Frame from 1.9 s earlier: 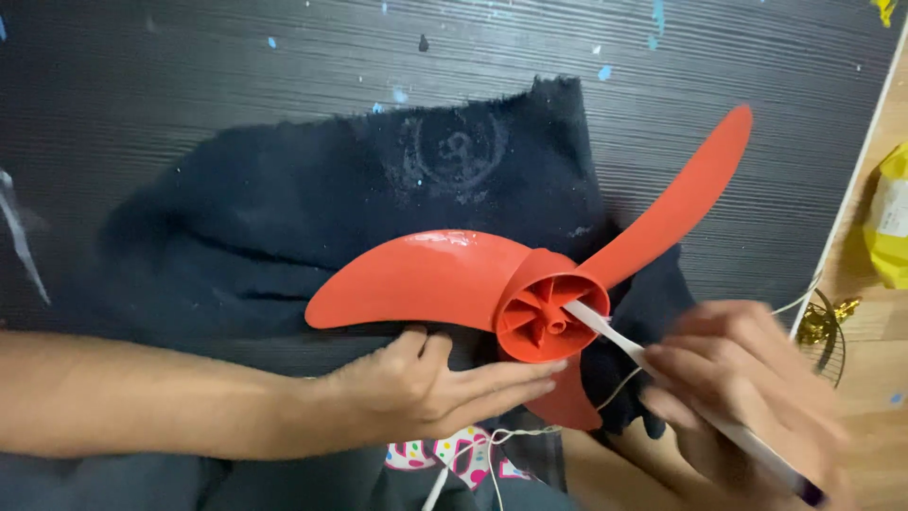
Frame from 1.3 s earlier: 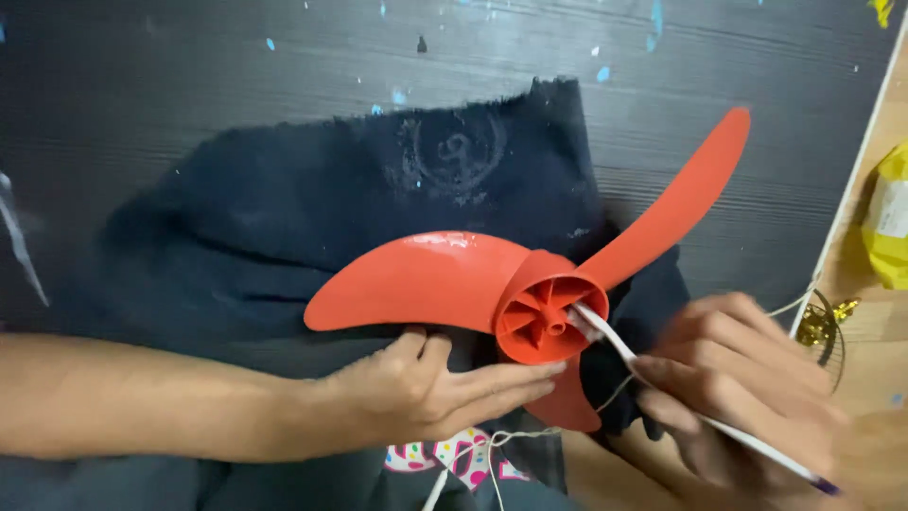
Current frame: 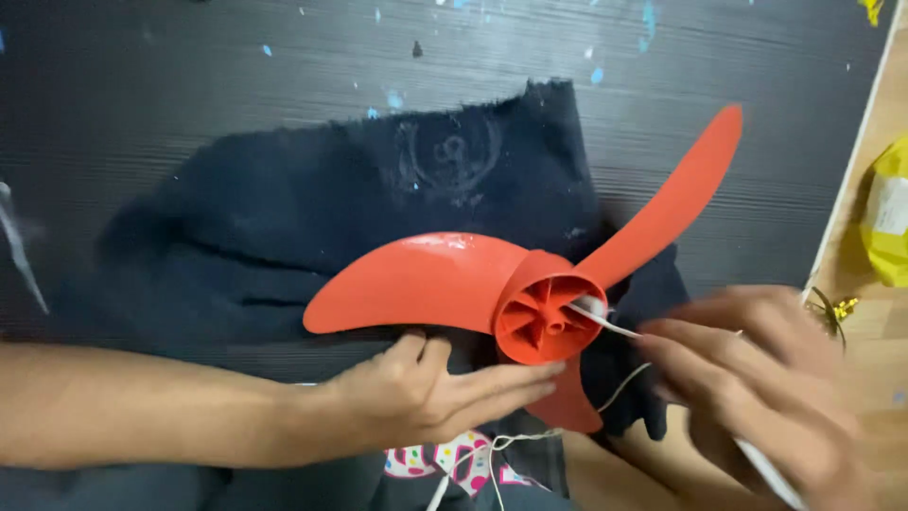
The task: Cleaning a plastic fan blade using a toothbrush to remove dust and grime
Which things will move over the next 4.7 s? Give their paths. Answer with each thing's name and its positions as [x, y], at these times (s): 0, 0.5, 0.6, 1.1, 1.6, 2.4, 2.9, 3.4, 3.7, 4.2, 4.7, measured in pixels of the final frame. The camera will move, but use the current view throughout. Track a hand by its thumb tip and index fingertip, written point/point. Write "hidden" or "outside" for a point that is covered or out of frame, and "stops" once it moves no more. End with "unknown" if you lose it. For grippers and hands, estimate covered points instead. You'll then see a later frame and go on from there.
white toothbrush: [690, 380] [700, 384] [683, 376] [695, 374] [724, 380] [674, 395] [668, 388] [692, 387] [702, 393] [696, 391] [710, 416]
right hand: [648, 363]/[642, 340] [682, 367]/[671, 344] [645, 354]/[638, 337] [666, 369]/[655, 339] [705, 364]/[699, 342] [605, 399]/[626, 353] [605, 391]/[623, 348] [632, 380]/[646, 347] [646, 399]/[662, 361] [640, 391]/[651, 356] [670, 409]/[666, 396]

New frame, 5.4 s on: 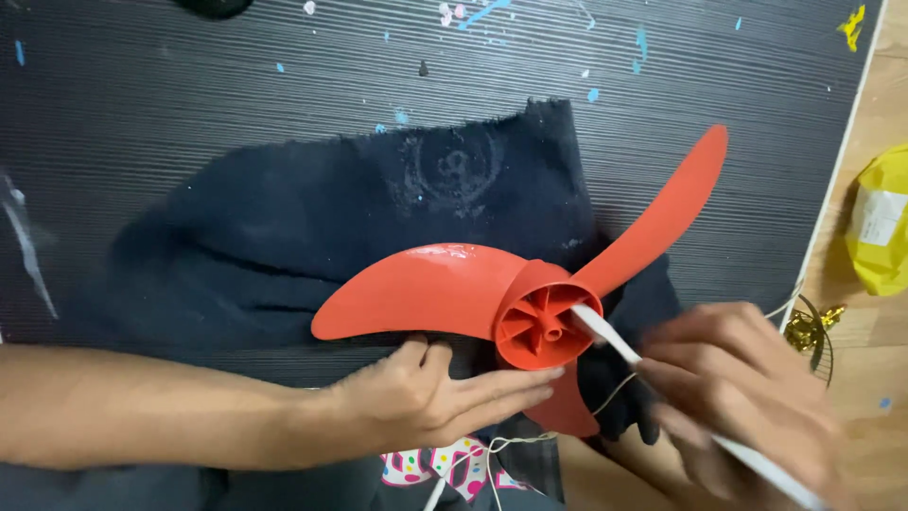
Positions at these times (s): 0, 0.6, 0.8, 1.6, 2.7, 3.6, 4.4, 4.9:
white toothbrush: [688, 407] [695, 401] [696, 403] [675, 403] [668, 405] [670, 409] [640, 429] [665, 408]
right hand: [633, 405]/[637, 375] [645, 383]/[638, 364] [649, 387]/[641, 367] [622, 388]/[622, 367] [612, 382]/[616, 366] [606, 386]/[616, 361] [573, 416]/[592, 392] [627, 385]/[620, 381]

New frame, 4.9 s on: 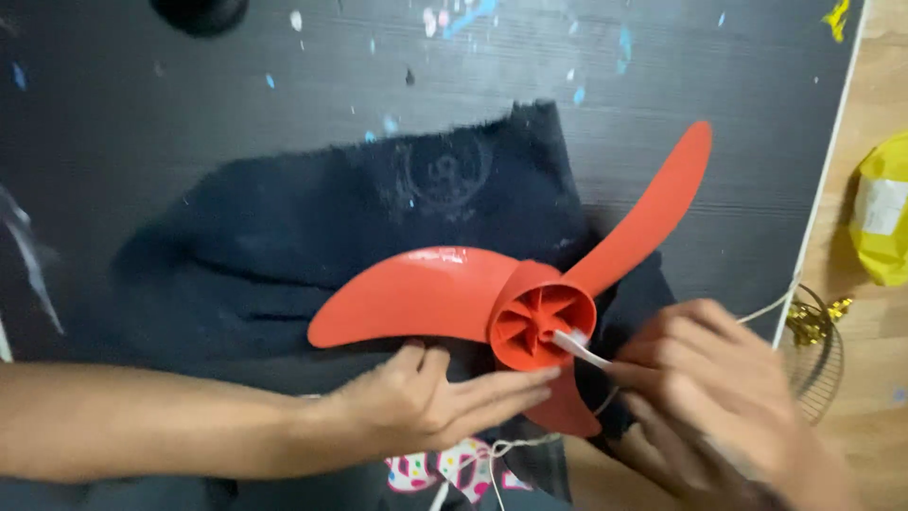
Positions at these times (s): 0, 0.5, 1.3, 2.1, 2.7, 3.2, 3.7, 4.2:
white toothbrush: [660, 407] [702, 349] [674, 318] [641, 293] [676, 287] [706, 276] [700, 281] [689, 287]
left hand: [480, 379]/[544, 368] [473, 368]/[545, 363] [470, 375]/[541, 372] [468, 375]/[542, 371] [464, 368]/[543, 370] [469, 371]/[544, 368] stops
right hand: [623, 386]/[614, 382] [684, 338]/[654, 341] [669, 325]/[666, 316] [644, 291]/[632, 281] [693, 277]/[675, 277] [711, 260]/[697, 263] [703, 264]/[685, 275] [690, 277]/[674, 280]

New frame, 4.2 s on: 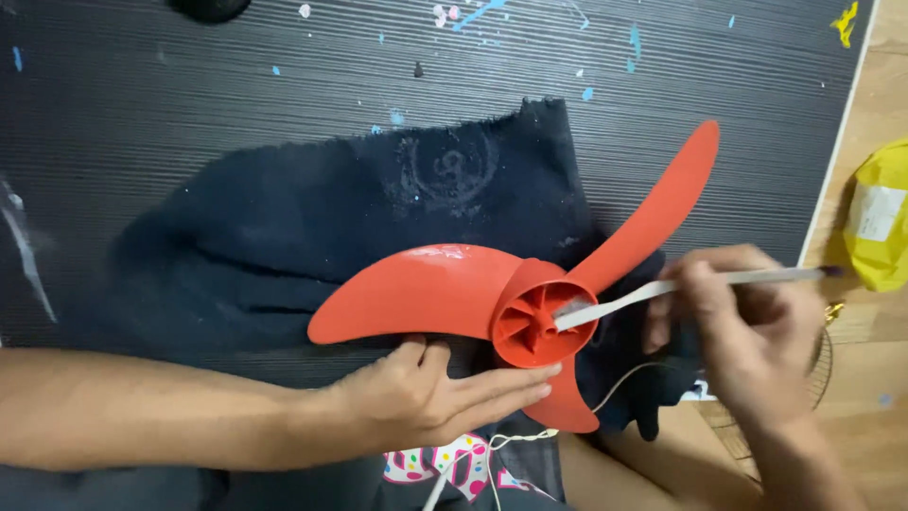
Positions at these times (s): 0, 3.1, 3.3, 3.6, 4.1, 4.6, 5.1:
orange three-blade fan propeller: [542, 315] [492, 311] [335, 331] [455, 311] [557, 317] [555, 322] [557, 330]
white toothbrush: [690, 282] hidden [747, 162] hidden hidden hidden hidden
left hand: [470, 369]/[544, 368] [431, 371]/[526, 368] [357, 403]/[427, 374] [414, 375]/[500, 371] [491, 372]/[572, 383] [488, 384]/[564, 389] [508, 406]/[559, 401]

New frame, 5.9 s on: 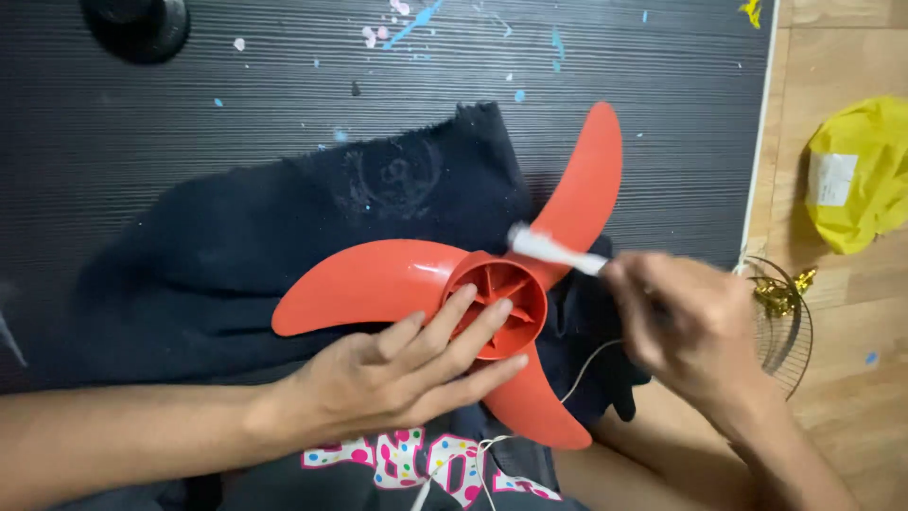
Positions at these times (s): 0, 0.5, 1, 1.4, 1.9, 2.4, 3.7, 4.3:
orange three-blade fan propeller: [494, 304] [483, 316] [471, 331] [474, 343] [483, 329] [482, 318] [476, 315] [472, 317]
white toothbrush: [617, 273] [605, 290] [624, 286] [621, 346] [617, 323] [650, 248] [629, 316] [613, 294]
left hand: [448, 340]/[521, 339] [448, 338]/[483, 343] [448, 356]/[466, 340] [448, 361]/[467, 351] [455, 353]/[478, 337] [454, 336]/[478, 321] [452, 337]/[470, 329] [449, 336]/[466, 332]
right hand: [647, 266]/[642, 276] [623, 260]/[643, 306] [629, 282]/[652, 331] [637, 301]/[658, 346] [623, 302]/[643, 346] [636, 272]/[636, 293] [624, 300]/[659, 344] [622, 271]/[638, 305]

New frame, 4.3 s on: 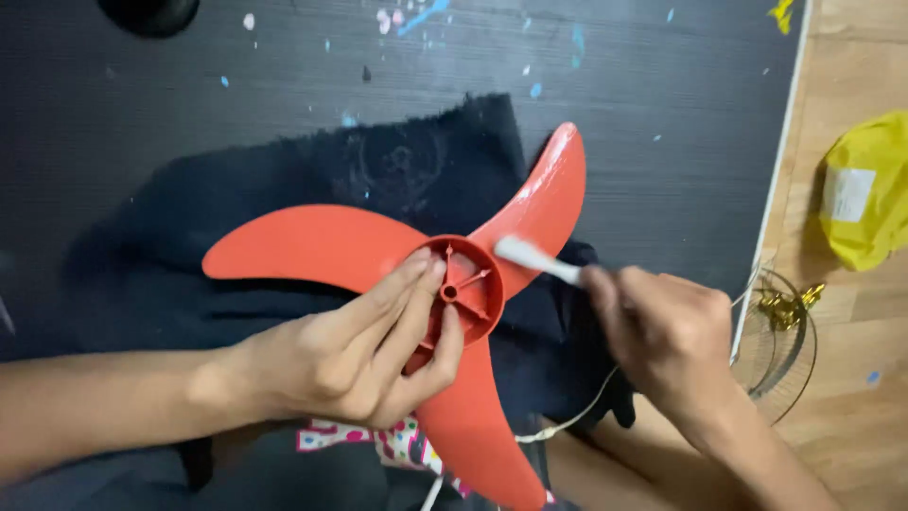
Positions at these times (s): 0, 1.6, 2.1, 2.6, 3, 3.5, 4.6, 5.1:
white toothbrush: [603, 284] hidden hidden hidden [830, 201] [611, 186] [665, 173] [653, 187]

